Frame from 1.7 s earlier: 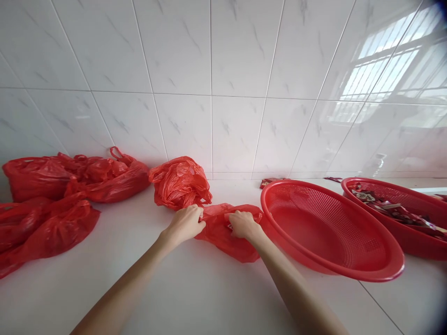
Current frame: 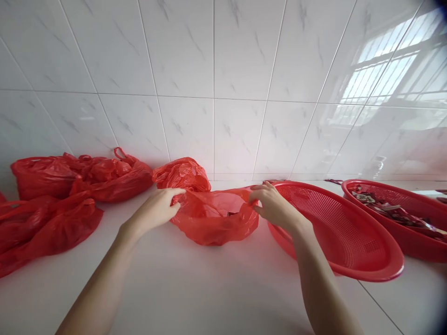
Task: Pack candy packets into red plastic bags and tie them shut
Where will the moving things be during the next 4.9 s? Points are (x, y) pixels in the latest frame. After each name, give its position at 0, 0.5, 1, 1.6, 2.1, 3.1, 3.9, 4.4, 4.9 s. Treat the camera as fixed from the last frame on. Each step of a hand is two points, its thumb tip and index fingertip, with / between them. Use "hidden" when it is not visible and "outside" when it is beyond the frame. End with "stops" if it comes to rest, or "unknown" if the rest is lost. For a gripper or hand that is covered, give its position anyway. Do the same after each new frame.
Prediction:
red plastic bag: (215, 218) (210, 214) (227, 218) (238, 209) (226, 204) (226, 226) (225, 224) (215, 229) (219, 225)
left hand: (175, 204)/(187, 193) (177, 177)/(177, 169) (247, 180)/(244, 153) (237, 159)/(231, 143) (197, 197)/(186, 165) (230, 194)/(236, 194) (224, 190)/(218, 198) (222, 205)/(208, 211) (217, 197)/(215, 210)
right hand: (256, 206)/(253, 212) (256, 183)/(251, 171) (245, 196)/(241, 165) (255, 171)/(247, 177) (253, 174)/(245, 178) (228, 195)/(231, 199) (226, 204)/(224, 203) (232, 208)/(221, 207) (227, 208)/(222, 197)

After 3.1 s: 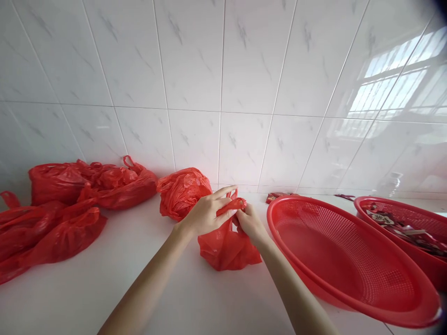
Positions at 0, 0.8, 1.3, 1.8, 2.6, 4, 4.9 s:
red plastic bag: (229, 244) (228, 242) (218, 247) (222, 242) (221, 244) (222, 229) (231, 236)
left hand: (234, 210)/(241, 209) (228, 204)/(222, 212) (226, 221)/(211, 226) (221, 212)/(218, 225) (218, 208)/(215, 224) (213, 202)/(215, 201) (236, 211)/(235, 219)
right hand: (232, 210)/(235, 213) (230, 219)/(227, 218) (236, 223)/(225, 222) (231, 224)/(225, 212) (223, 216)/(219, 210) (235, 207)/(238, 215) (240, 196)/(243, 194)

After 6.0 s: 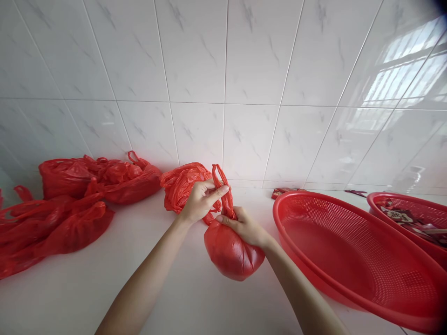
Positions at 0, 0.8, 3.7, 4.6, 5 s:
red plastic bag: (233, 247) (235, 245) (22, 269) stops
red plastic bag: hidden hidden (193, 164) (238, 195) (232, 216)
left hand: (230, 188)/(226, 199) (230, 190)/(229, 200) (178, 148)/(176, 159) (194, 175)/(198, 180) (234, 215)/(242, 218)
right hand: (218, 215)/(227, 223) (225, 233)/(224, 234) unknown

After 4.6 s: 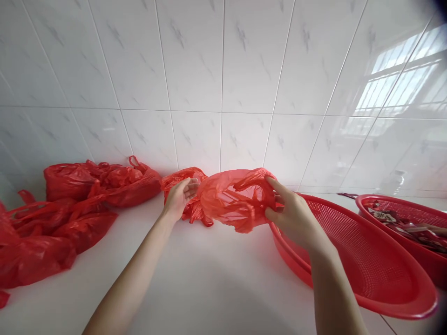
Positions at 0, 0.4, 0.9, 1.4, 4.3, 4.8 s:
red plastic bag: (234, 198) (228, 218) (227, 222) (226, 236) (233, 238) (233, 238)
left hand: (192, 178)/(197, 183) (229, 214)/(236, 217) (202, 238)/(203, 236) (198, 242)/(208, 240) unknown
right hand: (268, 208)/(263, 178) (251, 220)/(242, 197) (257, 215)/(255, 206) (251, 209)/(246, 207) unknown

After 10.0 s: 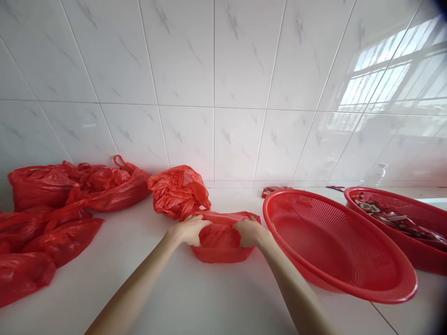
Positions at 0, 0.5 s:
left hand: (197, 246)/(212, 226) (201, 243)/(198, 237)

